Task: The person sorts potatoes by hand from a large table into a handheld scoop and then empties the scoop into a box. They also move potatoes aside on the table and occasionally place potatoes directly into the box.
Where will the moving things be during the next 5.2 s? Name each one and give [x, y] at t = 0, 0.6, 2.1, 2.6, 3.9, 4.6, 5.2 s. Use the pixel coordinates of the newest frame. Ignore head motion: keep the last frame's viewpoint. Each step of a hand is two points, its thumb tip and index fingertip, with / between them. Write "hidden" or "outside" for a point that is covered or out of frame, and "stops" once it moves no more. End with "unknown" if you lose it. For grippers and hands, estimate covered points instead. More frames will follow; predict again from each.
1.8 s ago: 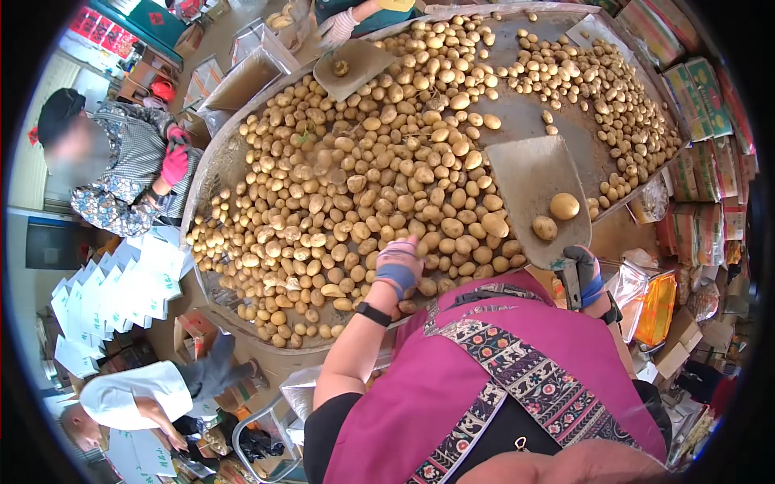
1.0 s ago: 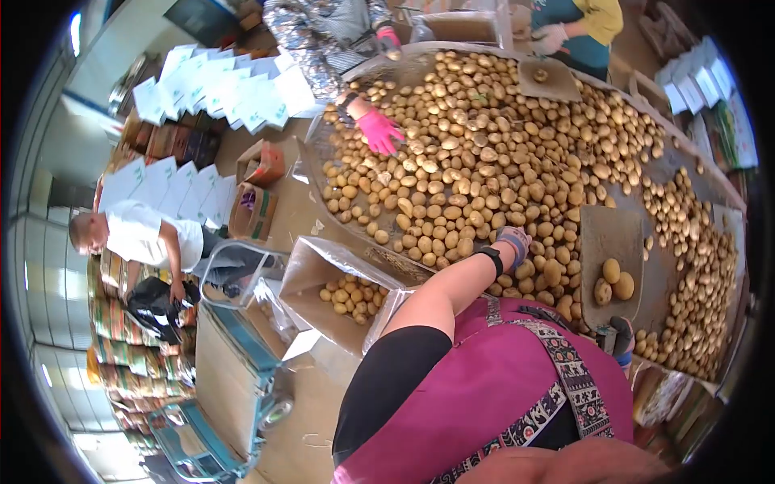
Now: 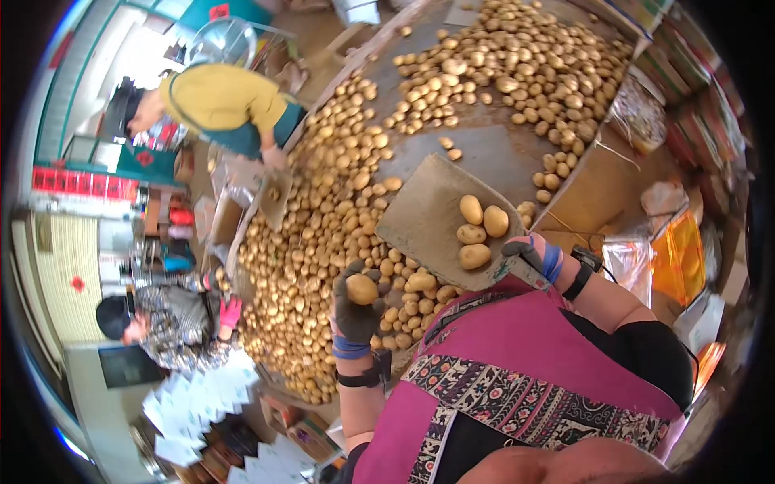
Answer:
metal scoop: [451, 221] [554, 246] [416, 276] [375, 293] [400, 270] [383, 276] [387, 272]
large round potato: [361, 289] [608, 294] [370, 344] [353, 354] [415, 299] [395, 299] [398, 292]
left hand: [333, 283]/[358, 266] [607, 328]/[607, 269] [380, 372]/[341, 333] [357, 357]/[341, 331] [278, 343]/[271, 344] [294, 347]/[286, 343] [330, 342]/[317, 332]
right hand: [504, 258]/[498, 251] [573, 292]/[560, 258] [466, 314]/[462, 311] [439, 326]/[433, 325] [450, 316]/[445, 306] [415, 311]/[412, 304] [424, 304]/[421, 304]

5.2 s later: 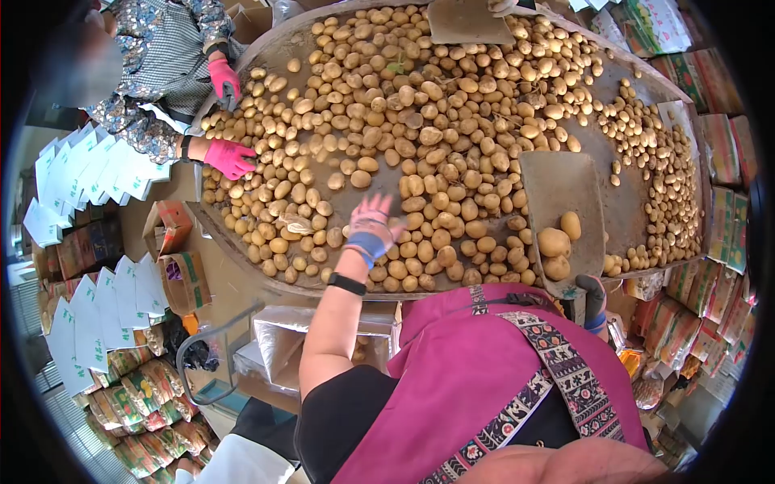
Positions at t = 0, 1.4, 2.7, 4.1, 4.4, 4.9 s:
metal scoop: [563, 218] [598, 223] [571, 243] [521, 225] [516, 228] [535, 227]
large round potato: [553, 242] [601, 233] [560, 246] [514, 243] hidden hidden
oval potato: hidden [547, 236] [562, 241] [514, 208] [524, 214] [545, 217]
left hand: [392, 218]/[378, 191] [463, 224]/[463, 192] [547, 223]/[550, 203] [400, 273]/[390, 251] [406, 242]/[385, 221] [383, 183]/[365, 158]
right hand: [582, 277]/[575, 274] [600, 286]/[596, 283] [582, 298]/[576, 296] [556, 282]/[554, 269] [552, 288]/[548, 282] unknown

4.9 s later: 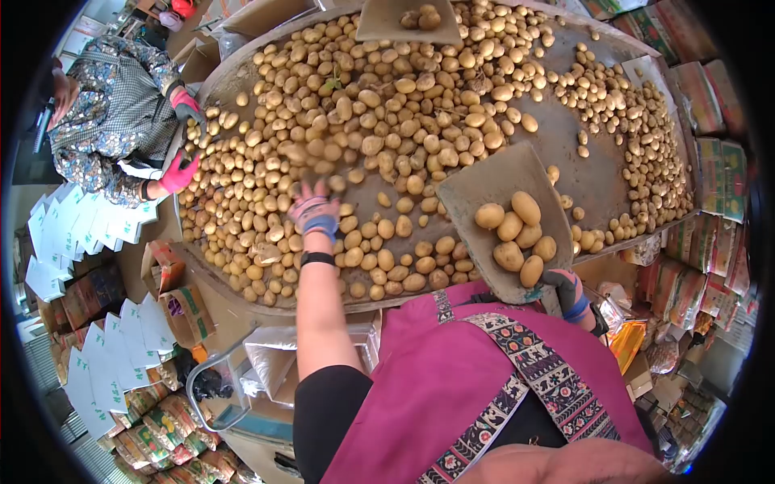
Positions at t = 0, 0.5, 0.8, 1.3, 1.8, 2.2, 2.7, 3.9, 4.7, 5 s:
metal scoop: [489, 222] [509, 217] [499, 210] [482, 211] [484, 210] [493, 209] [537, 221] [508, 205] [511, 211] [511, 210]
oval potato: [504, 208] [527, 208] [522, 199] [511, 200] [512, 197] [516, 196] [556, 215] [534, 196] stops
yellow potato: hidden hidden hidden hidden [329, 180] [474, 215] [553, 246] [531, 227] [535, 235] [537, 236]
long potato: hidden hidden hidden hidden hidden hidden hidden hidden [288, 141] [327, 158]
left hand: [336, 200]/[317, 179] [380, 186]/[350, 165] [347, 187]/[329, 168] [252, 183]/[233, 174] [335, 183]/[332, 166] [380, 218]/[376, 189] [379, 132]/[366, 102] [294, 143]/[282, 130] [265, 136]/[289, 129] [320, 151]/[338, 119]

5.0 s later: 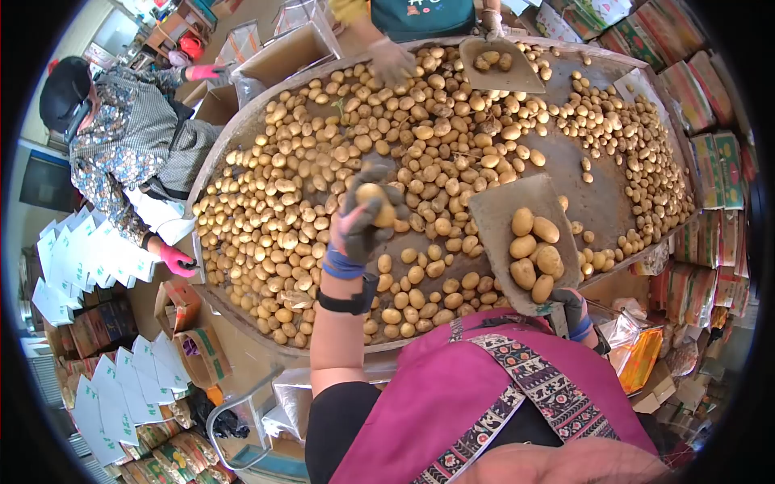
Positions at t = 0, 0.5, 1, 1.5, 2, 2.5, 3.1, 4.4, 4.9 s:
metal scoop: [526, 240] [566, 247] [592, 260] [603, 262] [610, 271] [603, 282] [607, 301] [645, 228] [638, 218]
oval potato: [545, 230] [579, 239] [613, 257] [624, 261] [629, 272] [623, 284] [617, 301] hidden hidden
long potato: [375, 204] [552, 271] [580, 272] [592, 273] [599, 279] [593, 289] [593, 304] hidden hidden
round potato: hidden hidden hidden hidden hidden [558, 260] [601, 280] hidden hidden
left hand: [371, 199]/[381, 170] [528, 277]/[531, 246] [461, 269]/[460, 235] [506, 278]/[518, 259] [555, 294]/[567, 288] [559, 250]/[562, 251] [589, 257]/[588, 236] [590, 261]/[584, 239] [597, 257]/[603, 253]
right hand: [553, 299]/[549, 293] [576, 313]/[581, 304] [600, 314]/[596, 312] [608, 313]/[605, 310] [611, 320]/[608, 317] [607, 328]/[602, 324] [605, 351]/[602, 346] [646, 274]/[648, 269] [644, 265]/[644, 260]

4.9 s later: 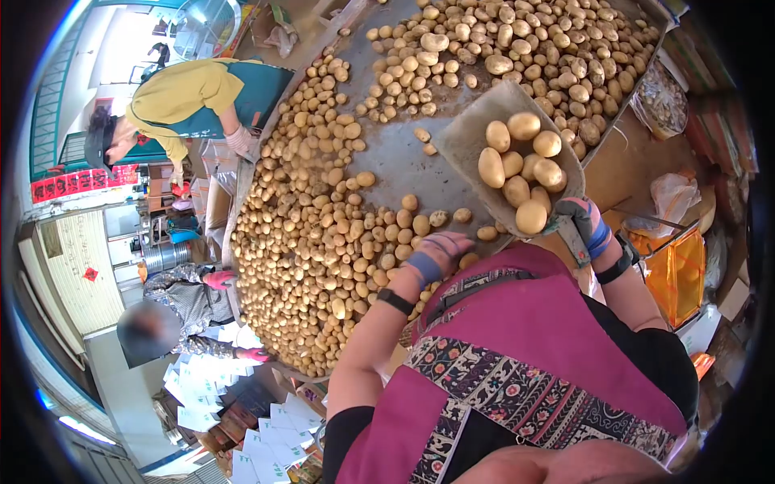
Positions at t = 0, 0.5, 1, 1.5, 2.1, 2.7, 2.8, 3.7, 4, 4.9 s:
metal scoop: [512, 157] [504, 156] [451, 190] [430, 175] [470, 168] [413, 184] [412, 183] [433, 181] [443, 182] [434, 192]
round potato: hidden [457, 243] [417, 217] [442, 209] [480, 206] hidden hidden hidden hidden hidden
left hand: [459, 252]/[471, 240] [457, 251]/[460, 233] [373, 222]/[375, 210] [419, 237]/[400, 218] [338, 207]/[314, 195] [308, 154]/[300, 151] [318, 140]/[308, 132] [366, 134]/[347, 115] [361, 157]/[349, 141] [317, 144]/[303, 131]
right hand: [559, 218]/[555, 211] [545, 217]/[545, 207] [494, 237]/[487, 223] [483, 217]/[477, 208] [520, 216]/[518, 203] [455, 209]/[448, 198] [455, 213]/[448, 202] [482, 210]/[477, 208] [493, 216]/[487, 214] [483, 219]/[476, 213]

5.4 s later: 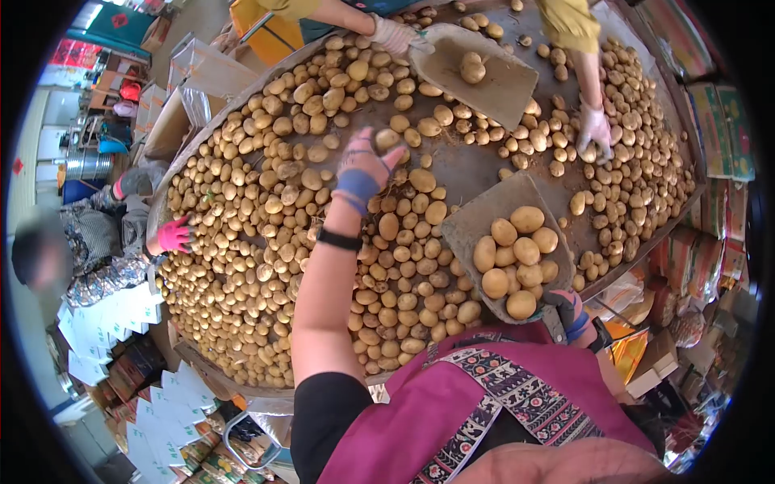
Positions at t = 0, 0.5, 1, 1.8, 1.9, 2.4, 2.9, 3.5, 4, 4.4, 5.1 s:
metal scoop: [509, 248] [506, 244] [525, 258] [507, 356] [488, 346] [393, 401] [309, 427] [280, 429] [435, 329] [454, 289] [449, 301]
tan potato: hidden hidden [432, 217] [497, 377] [478, 410] hidden hidden hidden hidden hidden hidden
left hand: [406, 156]/[383, 138] [437, 201]/[439, 171] [404, 190]/[433, 184] [506, 384]/[498, 359] [487, 415]/[472, 388] [323, 415]/[315, 403] [334, 429]/[334, 419] [354, 442]/[344, 432] [347, 436]/[337, 426] [357, 402]/[347, 388] [306, 338]/[302, 320]
right hand: [543, 310]/[544, 299] [548, 300]/[541, 288] [563, 309]/[556, 305] [545, 385]/[541, 361] [537, 374]/[530, 359] [460, 421]/[452, 418] [325, 428]/[305, 417] [307, 436]/[278, 421] [462, 352]/[456, 355] [477, 323]/[463, 316] [487, 351]/[485, 352]

